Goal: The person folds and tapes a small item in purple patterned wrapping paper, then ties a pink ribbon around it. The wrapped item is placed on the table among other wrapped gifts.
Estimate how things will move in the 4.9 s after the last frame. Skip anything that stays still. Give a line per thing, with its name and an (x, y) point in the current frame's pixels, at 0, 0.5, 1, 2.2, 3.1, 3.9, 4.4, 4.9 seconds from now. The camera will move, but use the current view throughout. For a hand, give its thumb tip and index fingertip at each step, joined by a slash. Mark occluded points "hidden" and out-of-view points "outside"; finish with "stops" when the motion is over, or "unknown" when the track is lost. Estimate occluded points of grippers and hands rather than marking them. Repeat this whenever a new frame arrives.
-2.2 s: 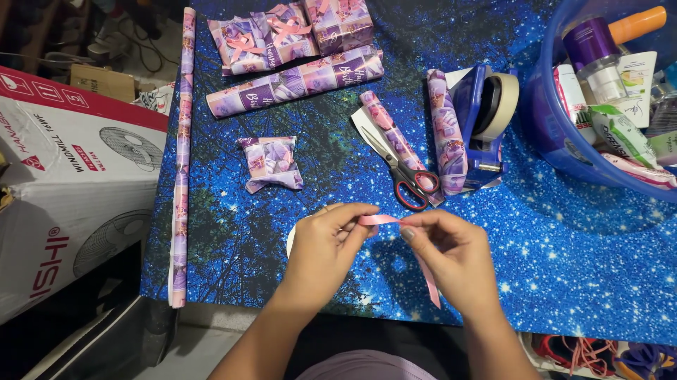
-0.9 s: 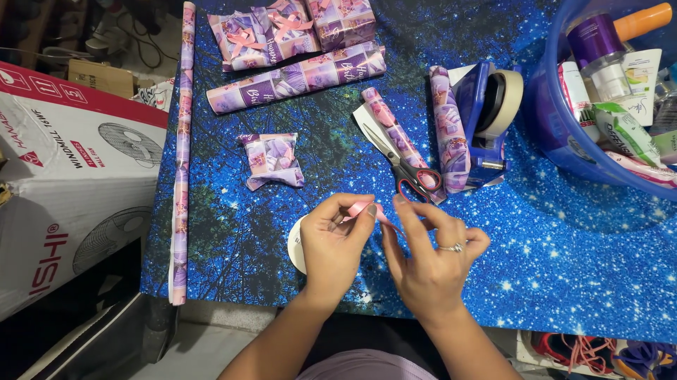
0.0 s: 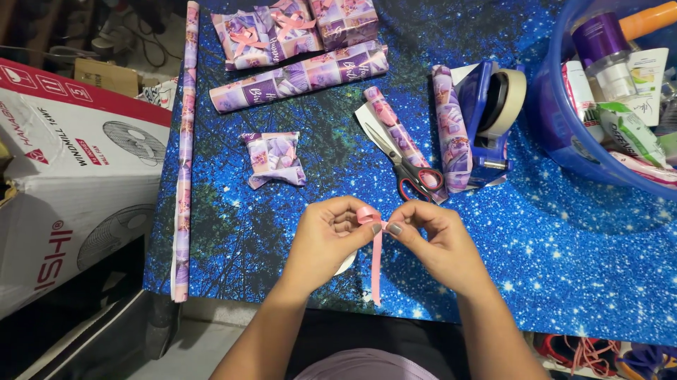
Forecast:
pink ribbon strip: (377, 226) (366, 203) (364, 203) (377, 211) (379, 210) (387, 226) (390, 226) (382, 231)
left hand: (376, 226)/(374, 219) (365, 201)/(362, 198) (356, 200)/(353, 192) (374, 213)/(373, 205) (375, 212)/(372, 203) (393, 230)/(397, 221) (393, 233)/(398, 217) (384, 232)/(388, 226)
right hand: (388, 228)/(387, 228) (376, 224)/(381, 218) (388, 222)/(396, 212) (393, 228)/(402, 215) (403, 217)/(402, 204) (401, 229)/(403, 221) (404, 227)/(407, 217) (408, 231)/(393, 211)

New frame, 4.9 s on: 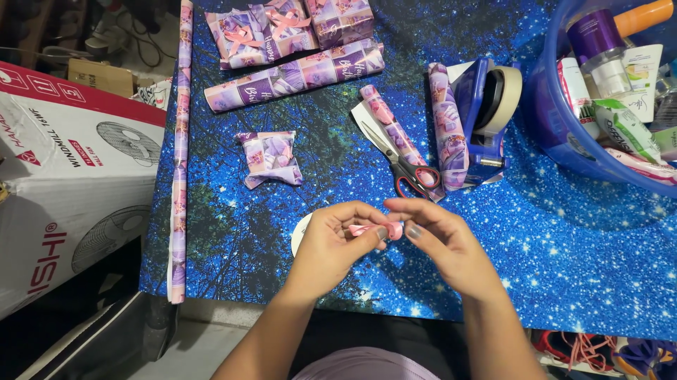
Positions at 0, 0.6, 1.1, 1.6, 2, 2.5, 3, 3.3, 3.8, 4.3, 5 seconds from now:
pink ribbon strip: (381, 230) (382, 221) (384, 227) (378, 232) (388, 230) (383, 231) (378, 222) (373, 212) (379, 217) (379, 219) (393, 234)
left hand: (382, 231)/(387, 225) (380, 223)/(383, 216) (383, 230)/(379, 211) (384, 239)/(382, 219) (387, 239)/(384, 225) (387, 245)/(386, 221) (370, 220)/(372, 214) (365, 212)/(363, 202) (370, 218)/(368, 210) (366, 220)/(368, 214) (386, 239)/(387, 227)
right hand: (407, 230)/(391, 210) (393, 229)/(397, 226) (386, 243)/(393, 206) (393, 242)/(395, 235) (405, 229)/(407, 228) (398, 234)/(401, 232) (405, 228)/(407, 203) (389, 240)/(396, 229) (365, 241)/(358, 228) (364, 243)/(357, 227) (381, 257)/(381, 237)

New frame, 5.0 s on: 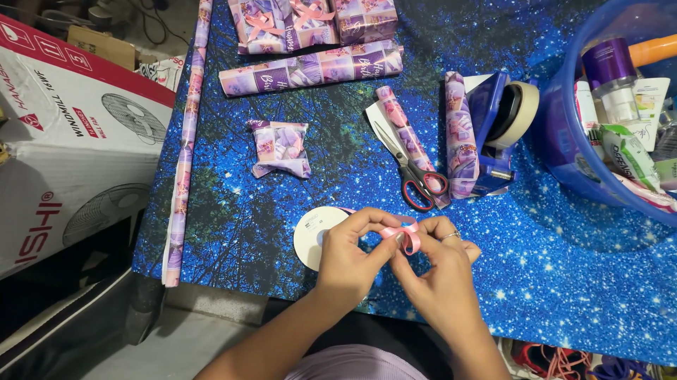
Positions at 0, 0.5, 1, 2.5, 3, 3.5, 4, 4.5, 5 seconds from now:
pink ribbon strip: (404, 233) (397, 231) (397, 240) (396, 227) (402, 229) (393, 230) (394, 224) (391, 221) (390, 219)
left hand: (397, 238)/(398, 226) (395, 232)/(400, 226) (397, 244)/(405, 237) (396, 234)/(386, 211) (400, 239)/(388, 212) (398, 237)/(387, 213) (394, 230)/(384, 211) (388, 221)/(381, 206) (387, 220)/(389, 210)
right hand: (389, 255)/(391, 236) (405, 256)/(413, 239) (414, 241)/(415, 236) (402, 235)/(403, 233) (408, 235)/(409, 236) (405, 232)/(411, 228) (400, 232)/(412, 228) (424, 215)/(412, 200) (410, 241)/(405, 209)

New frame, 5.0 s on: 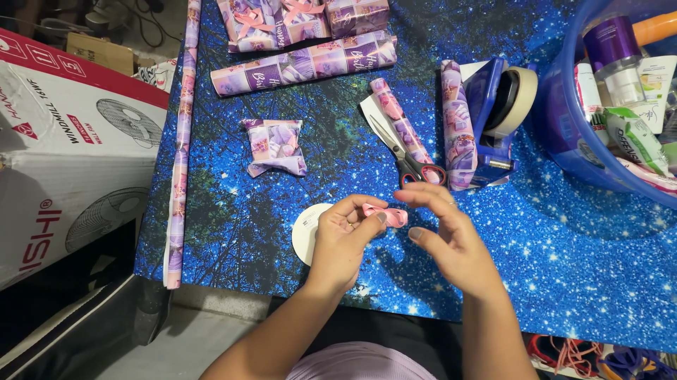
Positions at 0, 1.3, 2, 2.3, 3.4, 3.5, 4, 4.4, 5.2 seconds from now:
pink ribbon strip: (386, 215) (392, 219) (398, 224) (404, 222) (402, 212) (405, 215) (395, 214) stops
left hand: (383, 217)/(385, 207) (391, 215)/(389, 207) (390, 228)/(391, 215) (378, 219)/(380, 207) (395, 211)/(394, 204) (395, 216)/(393, 208) (400, 223)/(397, 210) (387, 215)/(387, 204) (392, 221)/(390, 208)
right hand: (407, 237)/(401, 205) (400, 222)/(401, 221) (402, 244)/(415, 218) (454, 233)/(471, 196) (409, 217)/(406, 223) (406, 216)/(400, 219) (409, 217)/(420, 210) (407, 217)/(398, 212) (404, 229)/(401, 232)

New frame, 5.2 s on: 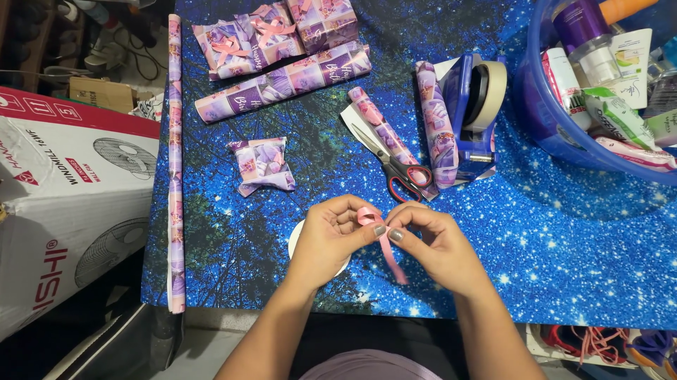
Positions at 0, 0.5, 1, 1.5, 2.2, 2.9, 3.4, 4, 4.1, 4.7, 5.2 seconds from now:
pink ribbon strip: (379, 225) (383, 225) (372, 202) (364, 200) (386, 217) (390, 220) (388, 220) (380, 215) stops
left hand: (379, 229)/(377, 216) (381, 227)/(379, 214) (373, 205)/(363, 192) (362, 200)/(353, 190) (383, 220)/(378, 210) (384, 225)/(380, 211) (386, 226)/(383, 212) (381, 218)/(382, 209) (384, 221)/(386, 212) (377, 218)/(370, 195) (379, 219)/(373, 207)
right hand: (392, 236)/(390, 238) (385, 230)/(387, 237) (371, 230)/(386, 207) (392, 214)/(394, 205) (399, 219)/(399, 210) (402, 221)/(403, 213) (399, 222)/(402, 218) (399, 222)/(390, 203) (393, 221)/(388, 217) (392, 224)/(392, 222) (384, 237)/(392, 200)

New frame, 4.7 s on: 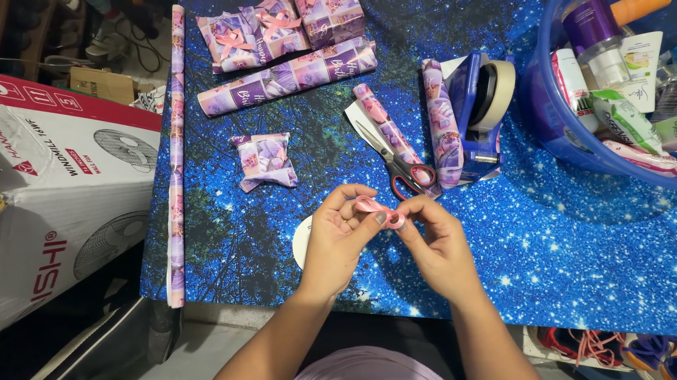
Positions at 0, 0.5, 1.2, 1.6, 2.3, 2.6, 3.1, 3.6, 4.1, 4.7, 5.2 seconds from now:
pink ribbon strip: (382, 212) (384, 216) (401, 234) (372, 202) (409, 206) (393, 198) (393, 174) (395, 198) (397, 200) (387, 206) (384, 193)
left hand: (380, 216)/(373, 193) (381, 217)/(376, 205) (384, 232)/(385, 220) (336, 196)/(337, 178) (411, 271)/(404, 223) (385, 202)/(378, 197) (362, 182)/(365, 174) (388, 205)/(395, 192) (392, 216)/(395, 201) (396, 221)/(395, 215) (383, 197)/(381, 188)
right hand: (395, 222)/(394, 221) (387, 235)/(396, 198) (409, 245)/(425, 203) (430, 225)/(436, 211) (428, 209)/(425, 199) (417, 206)/(420, 196) (436, 189)/(437, 182) (405, 200)/(415, 186) (412, 205)/(422, 199) (394, 204)/(402, 199) (397, 209)/(404, 181)

